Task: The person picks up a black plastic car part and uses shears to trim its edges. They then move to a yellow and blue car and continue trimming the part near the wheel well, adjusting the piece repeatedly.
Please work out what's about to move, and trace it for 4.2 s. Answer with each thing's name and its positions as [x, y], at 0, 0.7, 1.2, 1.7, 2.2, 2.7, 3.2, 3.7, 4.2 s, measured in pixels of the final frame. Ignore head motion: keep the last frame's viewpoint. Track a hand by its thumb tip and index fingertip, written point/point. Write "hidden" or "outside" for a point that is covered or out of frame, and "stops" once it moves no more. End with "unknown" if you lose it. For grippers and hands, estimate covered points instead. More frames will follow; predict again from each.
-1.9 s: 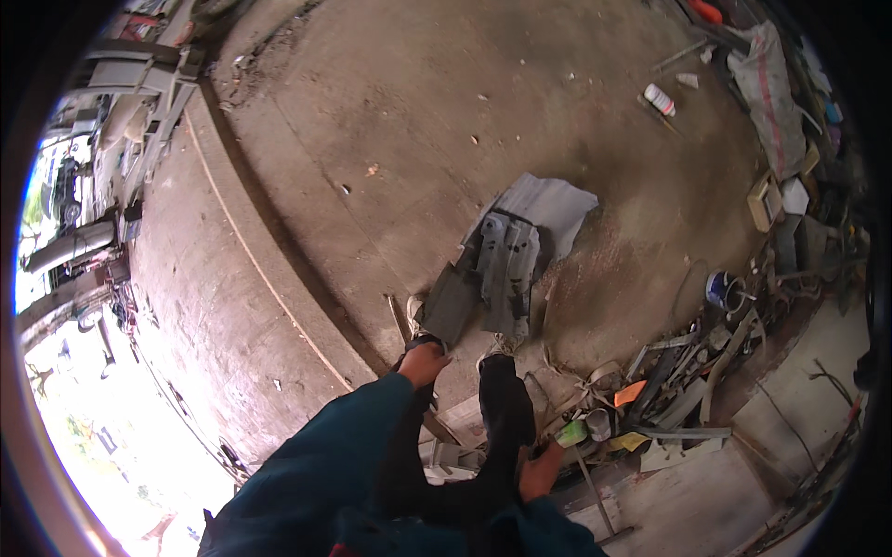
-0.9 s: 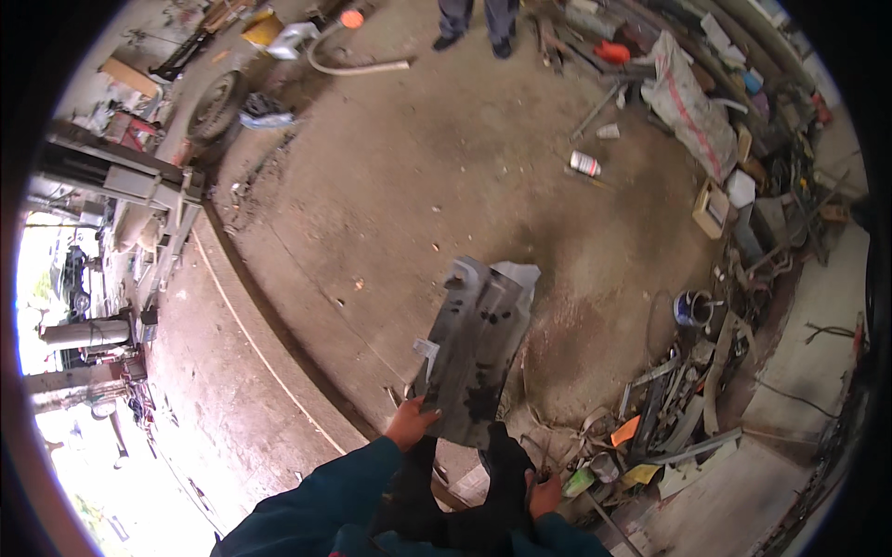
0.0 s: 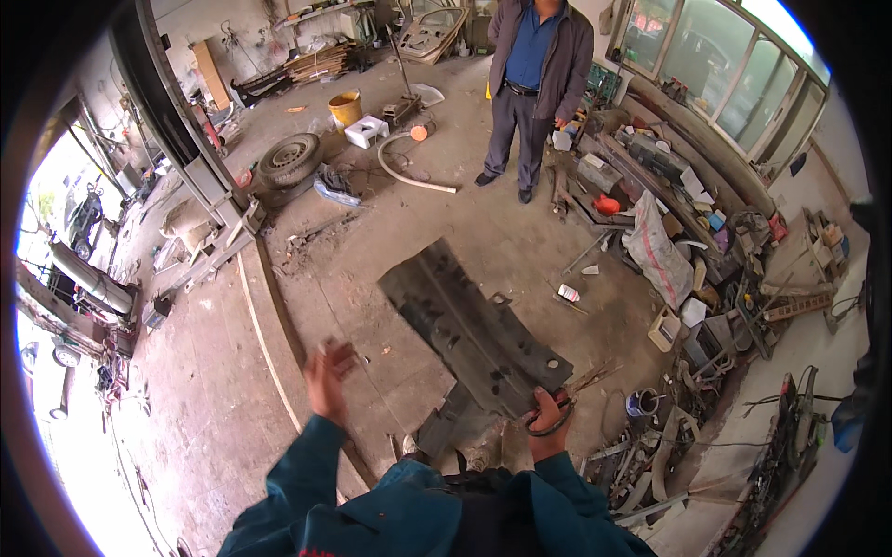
black plastic car panel: [471, 331] [359, 316] [383, 325] [418, 363] [394, 306] [376, 284] [369, 228] [387, 178] [397, 144]
large metal shears: [566, 397] [512, 399] [529, 382] [516, 341] [468, 334] [435, 306] [448, 227] [456, 205] [436, 162]
left hand: [325, 342]/[336, 334] [367, 360]/[371, 351] [375, 372]/[380, 365] [381, 400]/[391, 391] [315, 366]/[336, 356] [330, 327]/[326, 319] [347, 242]/[349, 252] [370, 180]/[376, 190] [377, 139]/[381, 149]
right hand: [541, 389]/[539, 389] [489, 409]/[489, 409] [501, 387]/[500, 382] [484, 354]/[490, 325] [433, 341]/[440, 340] [411, 306]/[411, 311] [428, 227]/[428, 231] [439, 205]/[454, 206] [428, 162]/[443, 164]

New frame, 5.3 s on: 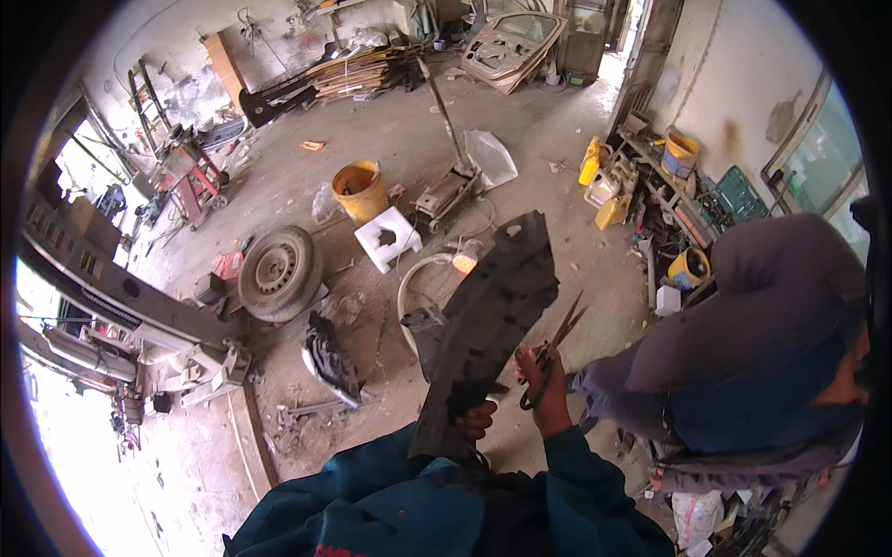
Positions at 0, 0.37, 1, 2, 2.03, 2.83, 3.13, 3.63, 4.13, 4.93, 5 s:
black plastic car panel: [482, 327] [538, 235] [553, 162] [572, 141] [572, 141] [582, 126] [578, 132] [575, 134] [574, 126] [562, 93] [562, 91]
large metal shears: [551, 348] [586, 240] [599, 178] [619, 151] [619, 151] [629, 138] [621, 150] [620, 149] [616, 140] [608, 117] [609, 115]
left hand: [480, 381]/[489, 399] [500, 281]/[517, 290] [511, 175]/[510, 180] [537, 158]/[534, 162] [537, 158]/[534, 162] [544, 133]/[543, 133] [542, 135]/[539, 133] [538, 138]/[535, 135] [530, 127]/[531, 124] [514, 92]/[513, 79] [514, 91]/[513, 78]
right hand: [522, 349]/[527, 354] [557, 241]/[556, 239] [579, 176]/[581, 171] [601, 144]/[605, 141] [600, 144]/[605, 141] [607, 130]/[614, 125] [605, 134]/[613, 128] [601, 134]/[609, 129] [599, 126]/[605, 120] [587, 99]/[594, 93] [588, 97]/[595, 91]

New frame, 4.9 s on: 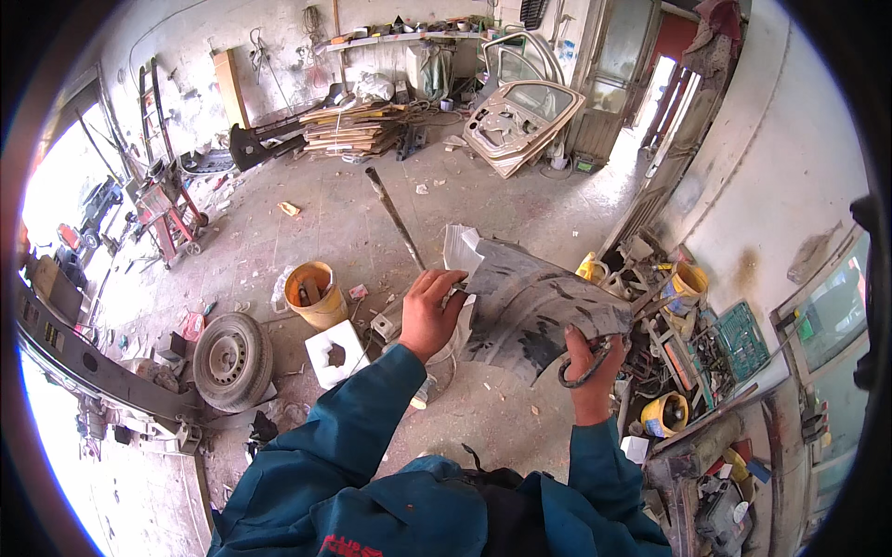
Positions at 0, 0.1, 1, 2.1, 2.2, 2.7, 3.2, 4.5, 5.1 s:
black plastic car panel: [532, 309] [533, 308] [539, 306] [510, 317] [508, 317] [475, 260] [499, 202] [614, 123] [638, 122]
large metal shears: [591, 362] [592, 361] [611, 340] [572, 333] [572, 336] [572, 386] [575, 338] hidden hidden
left hand: [462, 294]/[462, 275] [462, 293]/[462, 274] [466, 300]/[464, 281] [479, 305]/[478, 300] [482, 302]/[482, 299] [454, 252]/[452, 253] [480, 197]/[477, 200] [607, 117]/[607, 119] [633, 116]/[631, 118]
right hand: [568, 330]/[585, 307] [570, 329]/[587, 305] [574, 331]/[590, 306] [543, 330]/[551, 326] [541, 333]/[547, 333] [557, 383]/[564, 396] [569, 340]/[580, 350] [615, 197]/[615, 205] [639, 181]/[639, 185]

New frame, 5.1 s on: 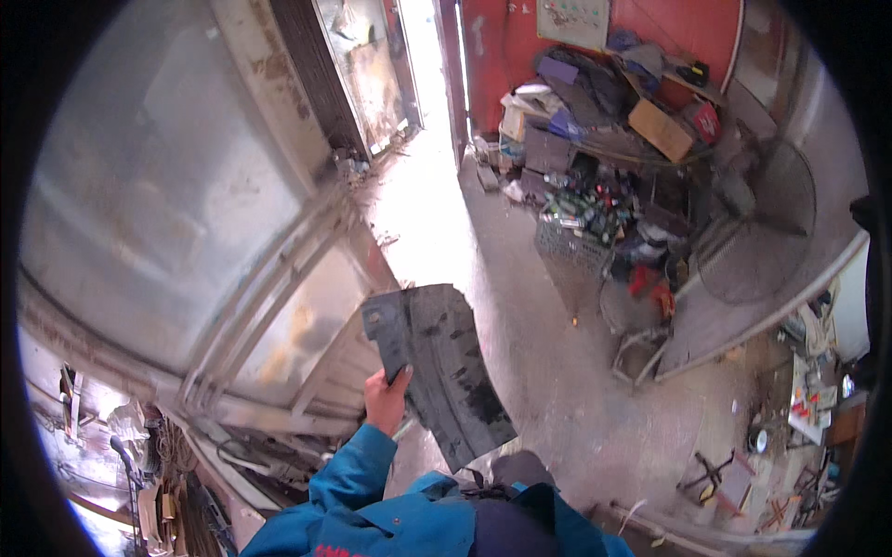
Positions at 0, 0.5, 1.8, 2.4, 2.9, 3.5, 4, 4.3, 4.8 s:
black plastic car panel: [439, 370] [455, 212] [384, 86] [419, 63] [451, 59] [441, 55] [453, 44] [459, 39] [474, 37]
left hand: [409, 371]/[409, 369] [433, 213]/[433, 220] [373, 86]/[372, 89] [411, 61]/[411, 63] [443, 57]/[444, 60] [434, 53]/[433, 55] [447, 43]/[447, 45] [455, 37]/[454, 39] [470, 35]/[468, 37]
right hand: [533, 473]/[537, 488] [588, 345]/[595, 360] [445, 145]/[449, 148] [435, 113]/[437, 115] [460, 100]/[460, 103] [484, 89]/[484, 91] [491, 73]/[494, 75] [498, 62]/[503, 64] [508, 44]/[512, 46]

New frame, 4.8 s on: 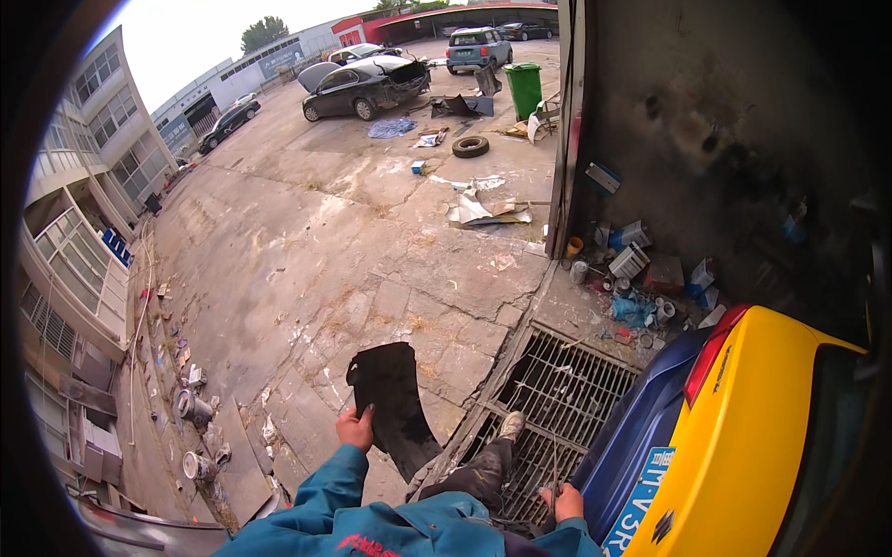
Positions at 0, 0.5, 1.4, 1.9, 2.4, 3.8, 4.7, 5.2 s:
black plastic car panel: [393, 407] [544, 262] [657, 207] [736, 225] [785, 255] [856, 336] [858, 396] hidden
large metal shears: [555, 487] [622, 414] [686, 313] [736, 333] [775, 350] [848, 384] [854, 411] hidden
left hand: [372, 407]/[368, 406] [528, 260]/[525, 258] [645, 194]/[642, 194] [730, 211]/[724, 211] [783, 241]/[778, 240] [854, 327]/[856, 326] [861, 383]/[861, 383] unknown
right hand: [541, 489]/[556, 500] [614, 390]/[621, 401] [681, 304]/[680, 318] [730, 322]/[725, 326] [775, 340]/[769, 346] [849, 375]/[845, 382] [855, 402]/[853, 404] [853, 416]/[852, 418]

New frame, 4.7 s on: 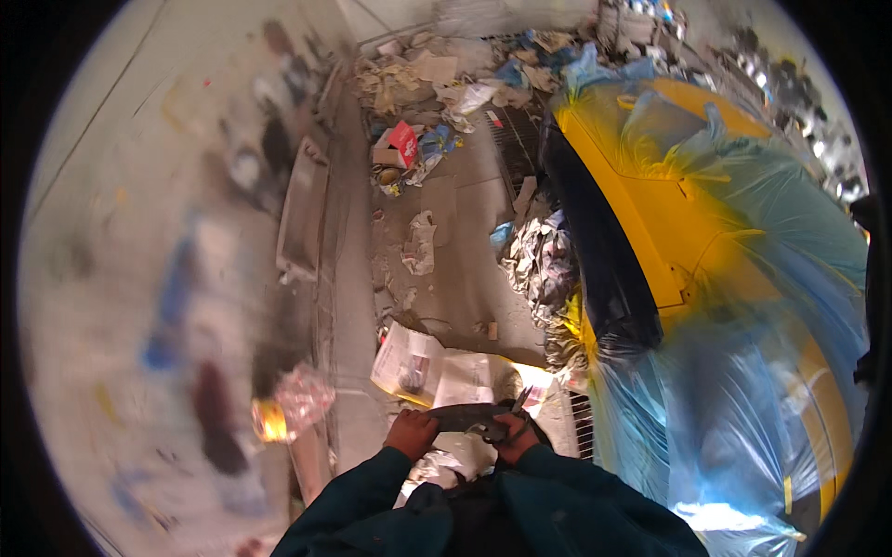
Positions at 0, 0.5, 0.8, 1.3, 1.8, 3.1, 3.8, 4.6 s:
black plastic car panel: [467, 416] [481, 321] [491, 308] [478, 295] [504, 287] [504, 310] [500, 300] [498, 232]
large metal shears: [513, 415] [524, 360] [516, 346] [499, 322] [522, 307] [493, 337] [495, 344] [520, 246]
left hand: [434, 434]/[431, 428] [443, 282]/[445, 269] [452, 233]/[458, 226] [487, 223]/[494, 213] [544, 233]/[549, 212] [495, 293]/[499, 292] [501, 227]/[504, 222] [485, 217]/[493, 212]
right hand: [492, 426]/[490, 416] [498, 358]/[498, 352] [502, 329]/[503, 330] [484, 304]/[484, 307] [505, 296]/[506, 300] [489, 321]/[502, 329] [474, 319]/[490, 333] [507, 233]/[506, 237]

